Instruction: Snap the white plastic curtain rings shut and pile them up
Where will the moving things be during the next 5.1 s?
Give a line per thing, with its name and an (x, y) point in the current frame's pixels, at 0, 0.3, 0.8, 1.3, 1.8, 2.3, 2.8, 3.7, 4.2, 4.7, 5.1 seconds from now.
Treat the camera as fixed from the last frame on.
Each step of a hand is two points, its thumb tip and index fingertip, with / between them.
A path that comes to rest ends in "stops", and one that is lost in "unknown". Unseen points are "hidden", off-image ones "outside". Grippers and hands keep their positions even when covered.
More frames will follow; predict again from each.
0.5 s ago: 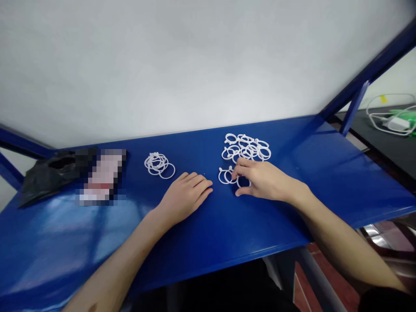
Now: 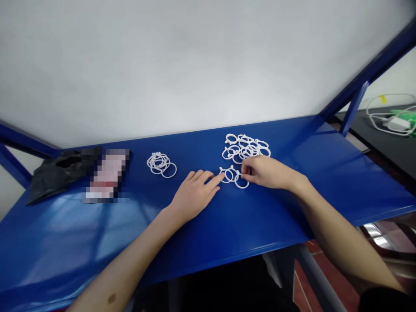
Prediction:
small bunch of white curtain rings: (233, 177) (229, 176) (231, 175) (231, 178) (230, 176) (227, 178) (225, 176) (217, 176) (211, 168) (160, 165) (160, 169)
small bunch of white curtain rings: hidden hidden hidden hidden hidden hidden hidden hidden hidden (247, 153) (239, 158)
left hand: (218, 186)/(223, 175) (223, 184)/(225, 174) (225, 182)/(223, 179) (224, 185)/(227, 181) (223, 189)/(229, 183) (232, 190)/(233, 185) (223, 182)/(222, 184) (218, 183)/(210, 190) (212, 177)/(208, 182) (177, 165)/(171, 165) (204, 174)/(205, 172)
right hand: (243, 175)/(245, 176) (236, 169)/(238, 173) (229, 169)/(230, 170) (229, 170)/(233, 177) (230, 170)/(232, 176) (229, 171)/(232, 176) (224, 171)/(224, 167) (221, 181)/(222, 184) (219, 177)/(216, 177) (246, 160)/(250, 152) (237, 164)/(238, 164)

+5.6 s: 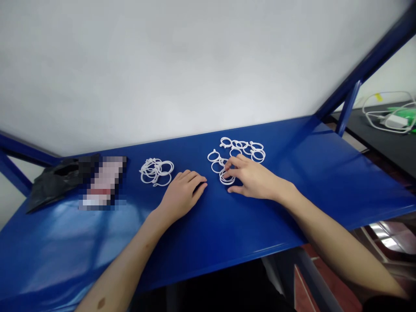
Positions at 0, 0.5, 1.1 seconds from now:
right hand: (229, 189)/(225, 179) (227, 178)/(226, 181) (229, 177)/(229, 181)

